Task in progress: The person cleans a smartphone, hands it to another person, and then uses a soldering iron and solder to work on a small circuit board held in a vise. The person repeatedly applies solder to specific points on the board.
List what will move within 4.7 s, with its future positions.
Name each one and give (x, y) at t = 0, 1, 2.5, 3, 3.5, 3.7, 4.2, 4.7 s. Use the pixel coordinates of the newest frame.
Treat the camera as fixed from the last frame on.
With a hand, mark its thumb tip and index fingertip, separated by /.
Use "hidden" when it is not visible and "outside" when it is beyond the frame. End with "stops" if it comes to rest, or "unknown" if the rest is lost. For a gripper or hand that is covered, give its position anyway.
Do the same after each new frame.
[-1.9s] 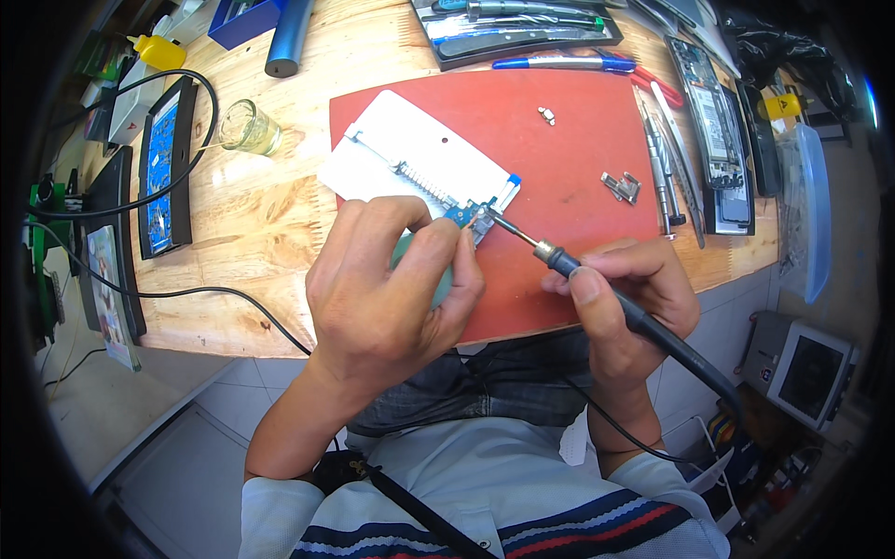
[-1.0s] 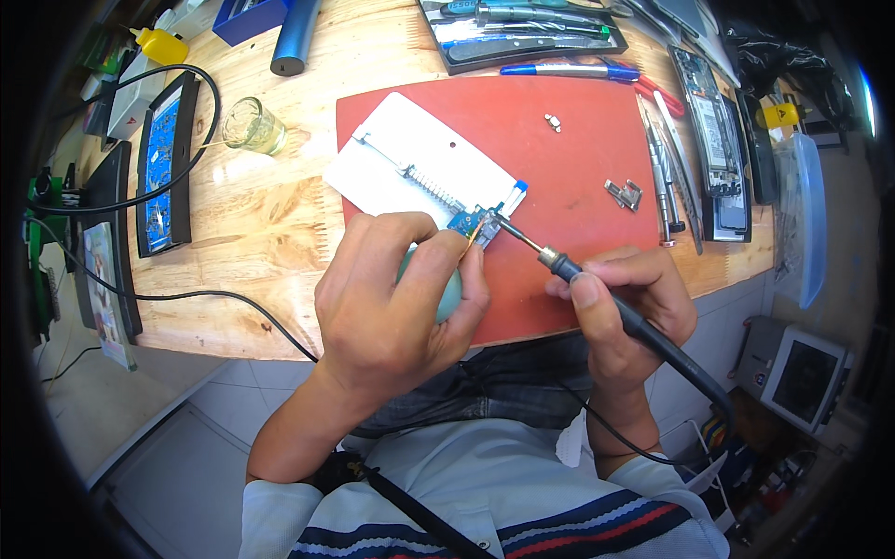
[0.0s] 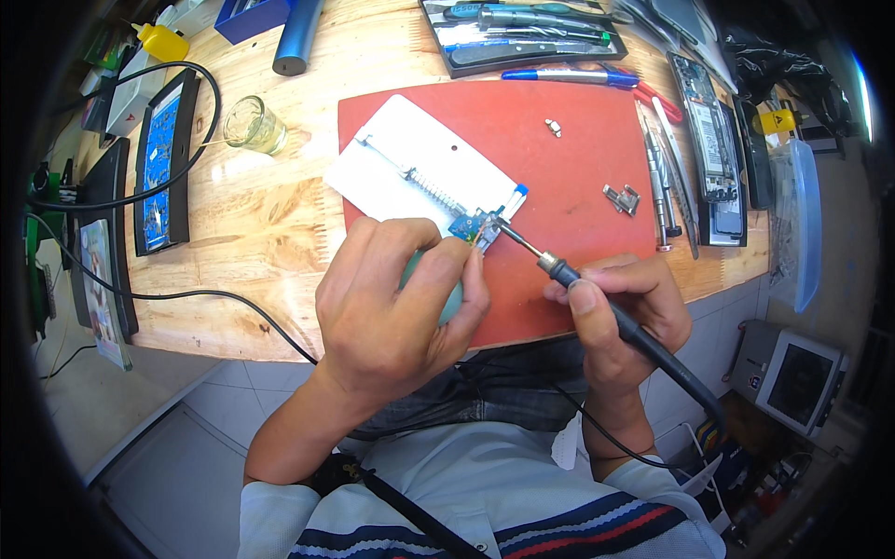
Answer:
teal squeeze bottle with needle tip: (436, 288) (438, 289) (428, 289) (426, 293) (423, 297) (421, 298) stops

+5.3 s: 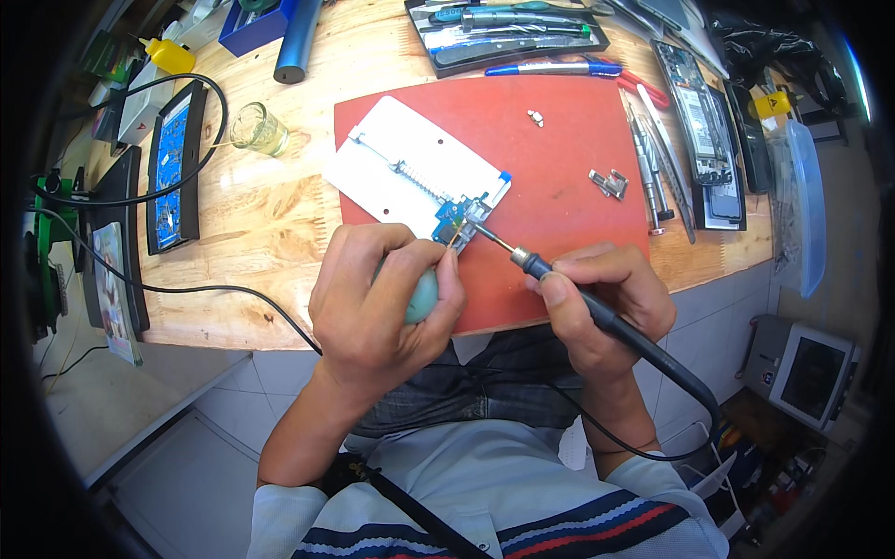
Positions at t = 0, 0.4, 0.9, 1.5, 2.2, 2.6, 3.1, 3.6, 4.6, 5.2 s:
teal squeeze bottle with needle tip: (415, 292) (414, 293) (407, 287) (411, 286) (411, 286) (414, 289) (419, 293) (425, 289) (426, 276) (426, 277)
left hand: (440, 257)/(436, 250) (437, 256)/(432, 248) (431, 253)/(425, 245) (435, 250)/(434, 245) (435, 251)/(430, 243) (440, 255)/(435, 247) (444, 258)/(440, 251) (446, 249)/(446, 244) (448, 240)/(448, 234) (448, 240)/(447, 237)

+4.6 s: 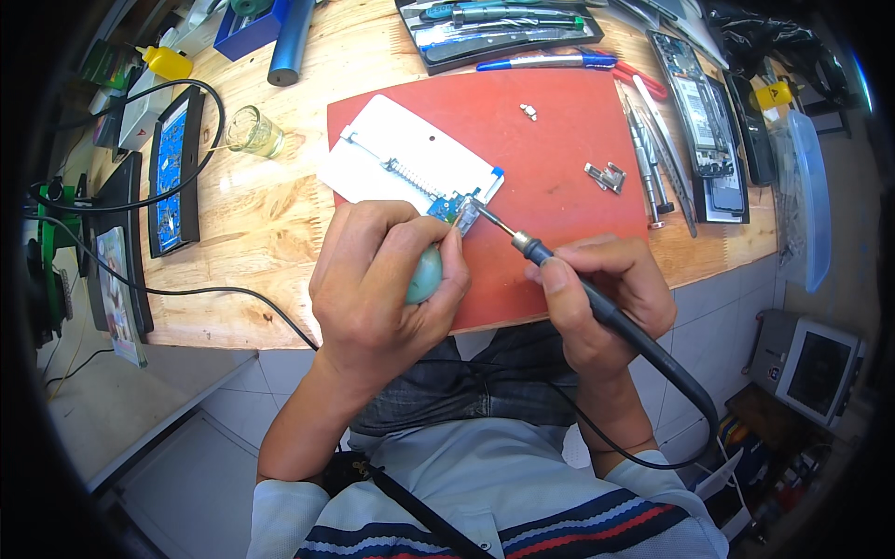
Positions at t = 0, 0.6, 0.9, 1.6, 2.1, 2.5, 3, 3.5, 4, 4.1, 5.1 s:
black soldering iron: (593, 300) (593, 298) (593, 297) (591, 298) (590, 299) (590, 301) (589, 301) (590, 302) (591, 313) (592, 306) outside
teal squeeze bottle with needle tip: (421, 274) (420, 274) (419, 275) (417, 278) (417, 280) (415, 283) (415, 287) (422, 292) (433, 300) (433, 293) (239, 282)

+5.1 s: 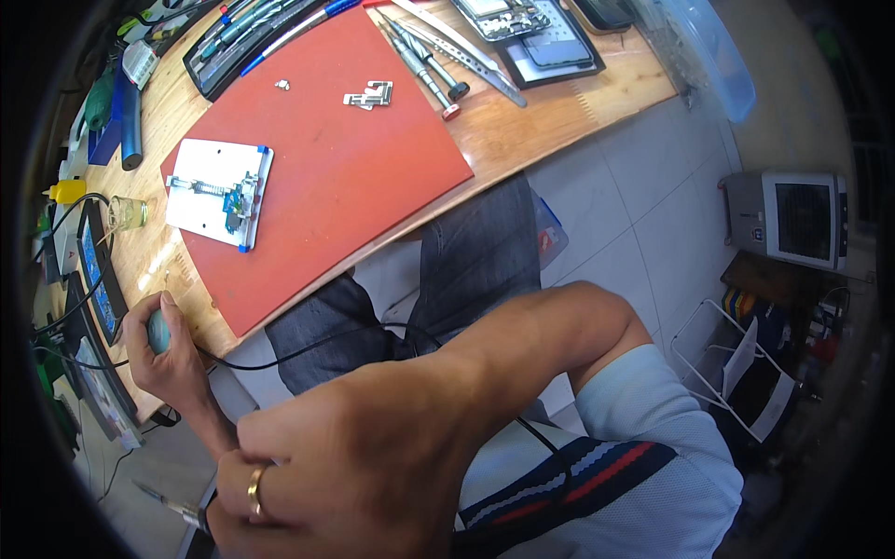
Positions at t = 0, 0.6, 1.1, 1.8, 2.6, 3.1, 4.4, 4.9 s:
black soldering iron: (203, 521) (399, 246) (413, 229) (388, 230) stops
teal squeeze bottle with needle tip: (159, 333) (179, 330) (240, 273) (244, 263) (248, 268) stops
left hand: (163, 296)/(158, 296) (187, 290)/(179, 292) (253, 235)/(238, 228) (260, 227)/(244, 220) (265, 236)/(244, 222) stops
right hand: (282, 529)/(301, 514) (334, 244)/(334, 220) (354, 214)/(365, 198) (334, 222)/(343, 198) (334, 215)/(347, 198) stops

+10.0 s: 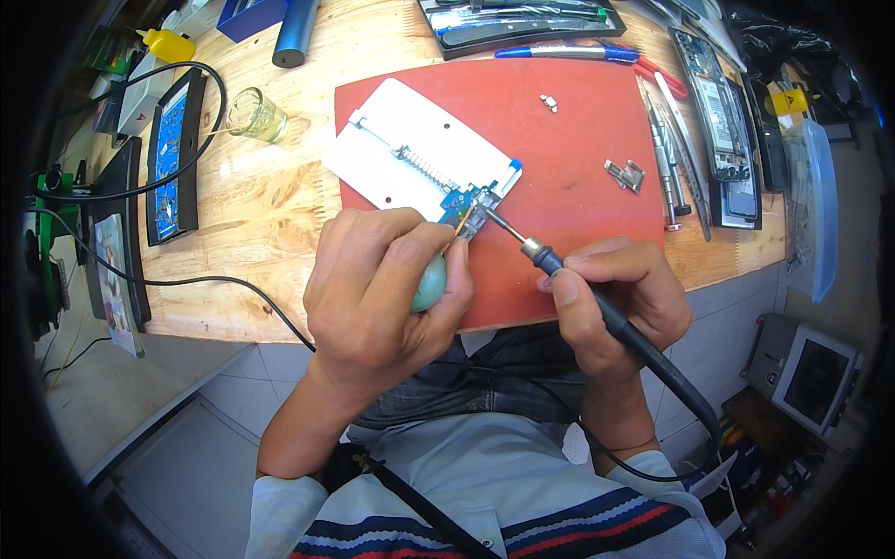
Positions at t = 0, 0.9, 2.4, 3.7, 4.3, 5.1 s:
black soldering iron: (607, 312) (605, 314) (614, 319) (689, 256) (710, 283) (693, 258)
teal squeeze bottle with needle tip: (428, 282) (435, 292) (267, 283) (251, 253) (229, 266) (240, 265)
left hand: (448, 246)/(448, 235) (456, 255)/(453, 242) (296, 247)/(286, 239) (280, 235)/(263, 218) (220, 231)/(189, 220) (277, 275)/(225, 227)
right hand: (548, 273)/(572, 263) (547, 274)/(571, 267) (557, 283)/(582, 275) (706, 231)/(687, 235) (717, 251)/(701, 255) (721, 245)/(707, 251)

